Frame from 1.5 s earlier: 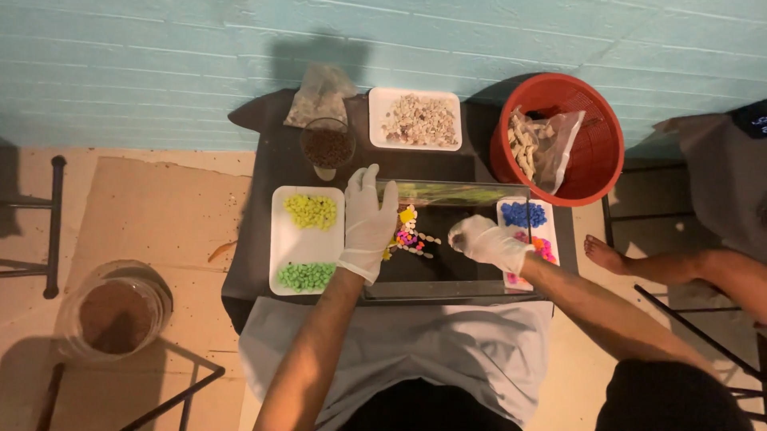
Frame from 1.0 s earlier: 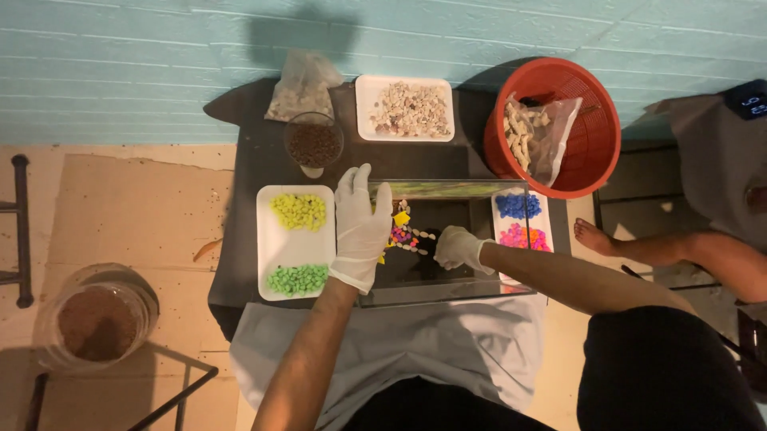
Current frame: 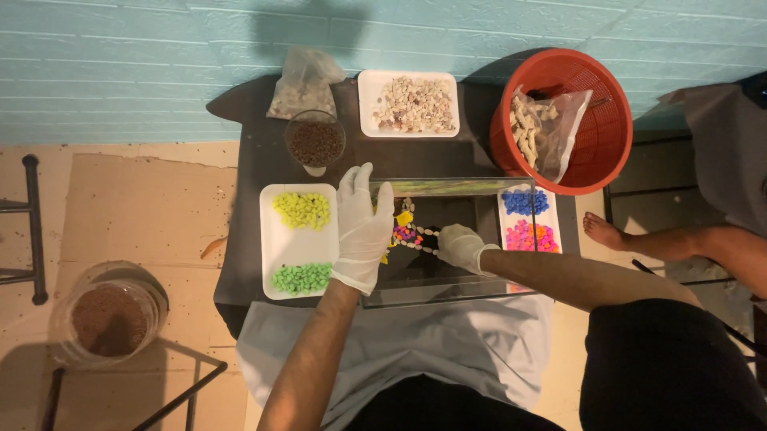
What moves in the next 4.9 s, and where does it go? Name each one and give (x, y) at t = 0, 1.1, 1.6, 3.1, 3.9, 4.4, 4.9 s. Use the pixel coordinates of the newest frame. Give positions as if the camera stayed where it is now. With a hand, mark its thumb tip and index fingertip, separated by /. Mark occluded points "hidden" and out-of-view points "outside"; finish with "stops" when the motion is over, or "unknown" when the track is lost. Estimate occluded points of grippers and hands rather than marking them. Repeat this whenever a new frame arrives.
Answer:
right hand: (440, 253)/(453, 251) (450, 218)/(448, 210) (393, 97)/(398, 94) (465, 193)/(464, 188) (453, 227)/(452, 227) (452, 235)/(452, 231) (446, 232)/(454, 230)

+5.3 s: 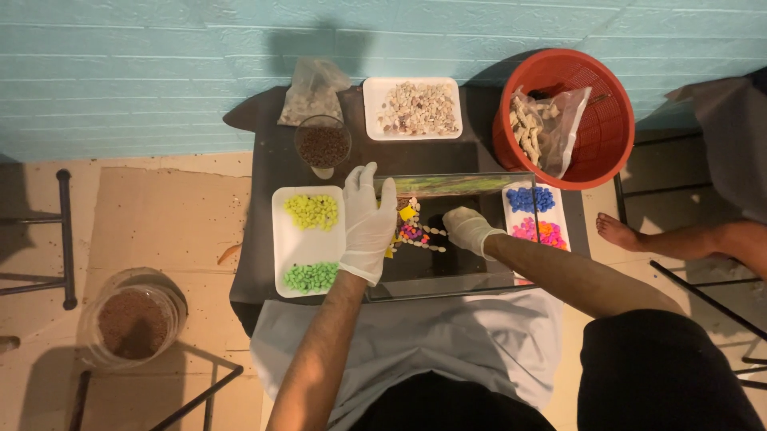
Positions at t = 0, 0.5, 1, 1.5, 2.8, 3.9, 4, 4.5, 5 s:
small pale seashell: hidden hidden hidden hidden hidden (431, 100) (442, 118) (452, 238) hidden
right hand: (451, 233)/(457, 229) (449, 235)/(455, 231) (448, 234)/(454, 231) (448, 235)/(451, 227) (416, 106)/(421, 108) (427, 104)/(427, 99) (438, 124)/(435, 120) (456, 244)/(449, 241) (465, 246)/(462, 248)

